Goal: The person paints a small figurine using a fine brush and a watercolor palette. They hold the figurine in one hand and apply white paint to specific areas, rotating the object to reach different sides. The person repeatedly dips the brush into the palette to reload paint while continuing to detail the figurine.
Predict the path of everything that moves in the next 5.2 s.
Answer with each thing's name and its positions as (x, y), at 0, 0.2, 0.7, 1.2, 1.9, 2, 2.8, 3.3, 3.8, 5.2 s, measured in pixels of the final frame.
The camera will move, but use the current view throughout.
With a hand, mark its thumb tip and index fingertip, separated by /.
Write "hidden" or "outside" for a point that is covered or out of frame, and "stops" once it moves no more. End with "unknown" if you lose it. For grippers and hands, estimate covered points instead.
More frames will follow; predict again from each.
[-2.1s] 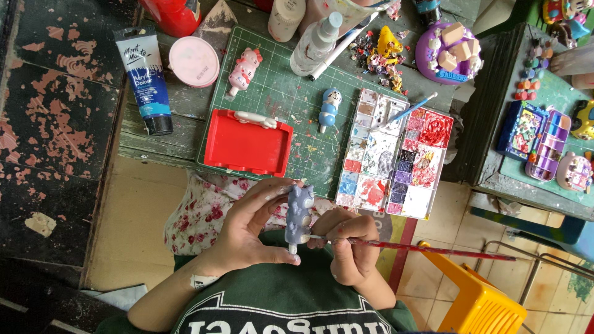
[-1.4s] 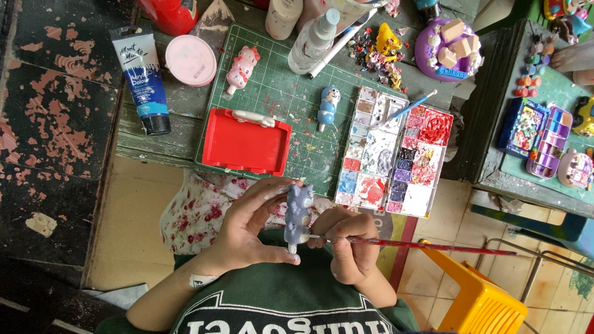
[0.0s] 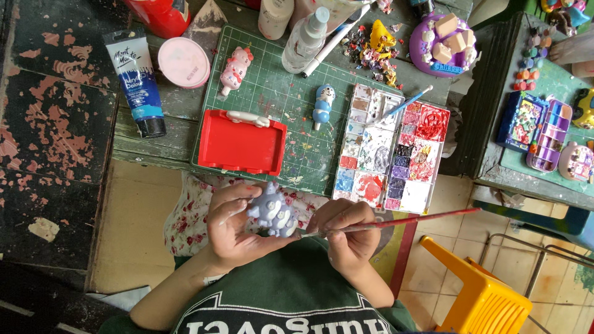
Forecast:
lavender and white figurine: (275, 212) (269, 215) (271, 221) (271, 221) (267, 210) (258, 204) (248, 185) (252, 184) (256, 185) (216, 181)
red-handled fine paintbrush: (390, 223) (384, 223) (381, 226) (382, 223) (391, 223) (411, 226) (397, 172) (389, 180) (407, 169) (384, 166)
left hand: (293, 236)/(242, 201) (293, 231)/(237, 209) (291, 233)/(241, 218) (292, 236)/(241, 218) (288, 236)/(234, 201) (280, 234)/(232, 186) (271, 210)/(211, 168) (274, 208)/(220, 165) (277, 208)/(224, 167) (244, 204)/(183, 160)
right hand: (334, 232)/(335, 223) (328, 231)/(330, 222) (323, 232)/(327, 226) (323, 228)/(329, 223) (340, 216)/(345, 213) (356, 193)/(361, 193) (362, 156)/(368, 156) (356, 162)/(364, 158) (369, 150)/(376, 147) (358, 158)/(363, 156)

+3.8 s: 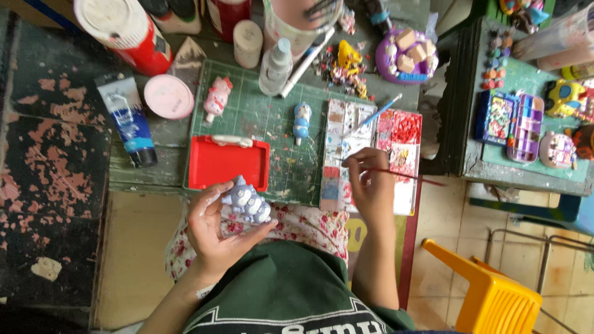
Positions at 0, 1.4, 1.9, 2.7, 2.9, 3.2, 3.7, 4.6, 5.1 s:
lavender and white figurine: (247, 202) (209, 202) (209, 204) (253, 210) (253, 213) (258, 216) (263, 217) stops
red-handled fine paintbrush: (390, 173) (370, 172) (362, 187) (371, 215) (362, 242) (368, 246) (364, 234) (368, 230) (364, 234)
left hand: (270, 222)/(215, 188) (238, 221)/(176, 185) (238, 223)/(174, 189) (276, 234)/(219, 198) (278, 235)/(220, 205) (280, 238)/(227, 207) (286, 238)/(232, 209) stops
right hand: (353, 158)/(359, 155) (345, 167)/(349, 164) (342, 179)/(346, 170) (347, 208)/(350, 205) (329, 237)/(332, 230) (315, 245)/(322, 235) (312, 236)/(317, 230) (318, 231)/(321, 227) (317, 237)/(321, 231)

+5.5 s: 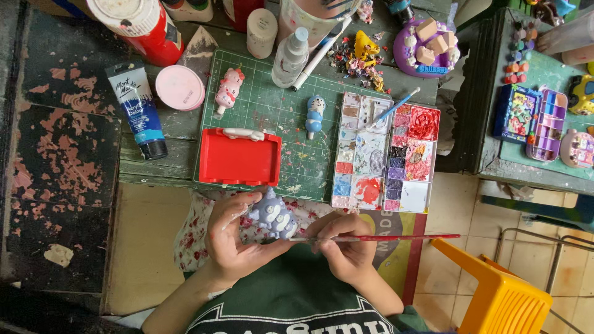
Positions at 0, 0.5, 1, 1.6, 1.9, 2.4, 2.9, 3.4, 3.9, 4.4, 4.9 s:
lavender and white figurine: (274, 215) (272, 216) (270, 219) (271, 216) (268, 213) (271, 216) (266, 222) (253, 250) (256, 249) (254, 248) (254, 244)
red-handled fine paintbrush: (375, 238) (381, 234) (380, 232) (388, 230) (390, 233) (393, 219) (390, 263) (348, 288) stops
left hand: (294, 238)/(243, 203) (293, 239)/(242, 203) (294, 239)/(240, 207) (291, 247)/(239, 198) (283, 253)/(244, 184) (284, 256)/(249, 188) (290, 243)/(234, 215) (276, 246)/(223, 267) (274, 243)/(229, 270) (272, 242)/(225, 268) (279, 240)/(225, 258)
right hand: (323, 237)/(329, 231) (331, 233)/(336, 225) (328, 232)/(334, 226) (342, 229)/(349, 221) (350, 222)/(351, 218) (338, 231)/(341, 224) (320, 241)/(330, 235) (294, 258)/(318, 256) stops

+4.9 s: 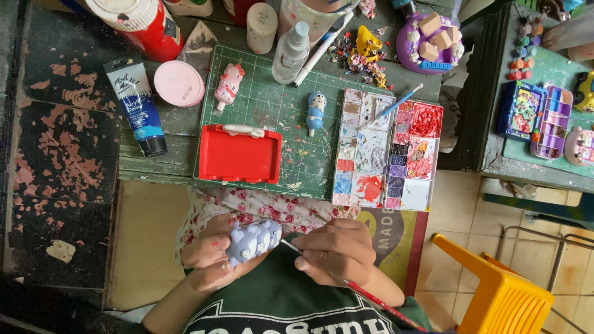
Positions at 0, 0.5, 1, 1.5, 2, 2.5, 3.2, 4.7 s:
lavender and white figurine: (254, 241) (254, 240) (255, 239) (253, 230) (258, 214) stops
red-handled fine paintbrush: (351, 285) (345, 290) (347, 288) (375, 281) (367, 262) (367, 256) (371, 252) (369, 264)
left hand: (279, 238)/(224, 255) (280, 235)/(224, 254) (283, 235)/(225, 256) (283, 240)/(220, 238) (286, 237)/(223, 206) (286, 237)/(229, 207) (287, 234)/(227, 207) (289, 241)/(228, 201)
right hand: (292, 257)/(314, 256) (286, 257)/(306, 255) (290, 254)/(308, 254) (319, 244)/(329, 244) (308, 248)/(326, 238) (305, 240)/(321, 234) (310, 238)/(327, 232) (306, 247)/(324, 240)

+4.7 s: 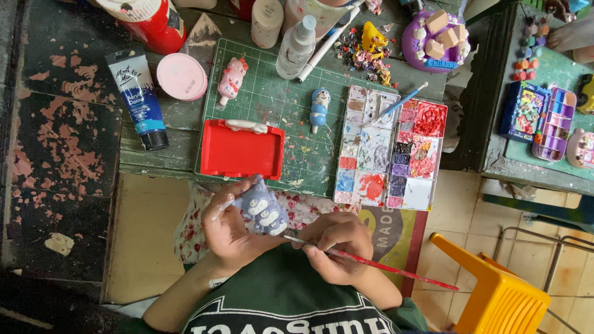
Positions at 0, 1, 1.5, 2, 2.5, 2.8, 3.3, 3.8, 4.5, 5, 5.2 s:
lavender and white figurine: (262, 208) (267, 205) (268, 205) (268, 206) (269, 206) (270, 204) (272, 184) (265, 168) (262, 163) (271, 161) (273, 163)
red-handled fine paintbrush: (370, 263) (371, 263) (374, 261) (371, 263) (376, 262) (391, 255) (435, 262) (327, 238) (320, 225) (317, 215) (318, 218)
left hand: (289, 238)/(230, 197) (289, 230)/(237, 195) (291, 230)/(239, 196) (286, 228)/(240, 196) (291, 229)/(242, 192) (293, 228)/(242, 189) (290, 206)/(246, 174) (287, 188)/(240, 157) (284, 183)/(240, 147) (285, 184)/(252, 144) (287, 185)/(254, 142)
right hand: (308, 244)/(325, 238) (305, 241)/(322, 236) (309, 235)/(326, 233) (303, 239)/(321, 236) (313, 237)/(330, 234) (333, 225)/(351, 223) (436, 211)/(425, 199) (296, 189)/(299, 181) (292, 187)/(299, 181) (296, 181)/(302, 175) (297, 183)/(304, 178)

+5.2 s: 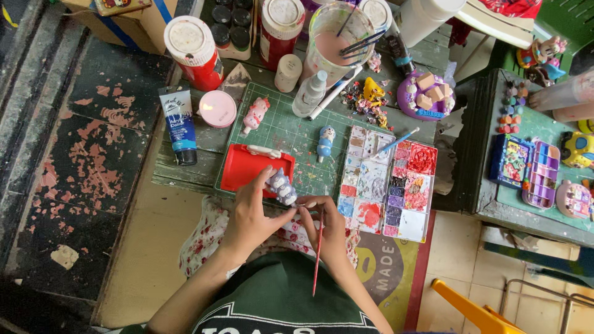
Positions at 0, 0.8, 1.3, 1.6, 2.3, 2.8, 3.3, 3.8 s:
lavender and white figurine: (281, 187) (283, 190) (284, 191) (284, 191) (247, 164) (248, 167) (267, 189) (291, 209)
red-handled fine paintbrush: (319, 243) (319, 251) (320, 250) (319, 250) (465, 168) (382, 25) (426, 199) (377, 252)
left hand: (292, 209)/(267, 167) (294, 212)/(267, 172) (294, 212)/(268, 174) (292, 212)/(266, 175) (265, 183)/(225, 151) (263, 183)/(221, 153) (283, 211)/(239, 171) (302, 225)/(269, 195)
right hand: (302, 208)/(308, 205) (303, 214)/(308, 210) (302, 215)/(308, 210) (302, 215)/(307, 209) (441, 134)/(436, 141) (362, 17)/(366, 24) (396, 178)/(393, 180) (342, 238)/(347, 235)

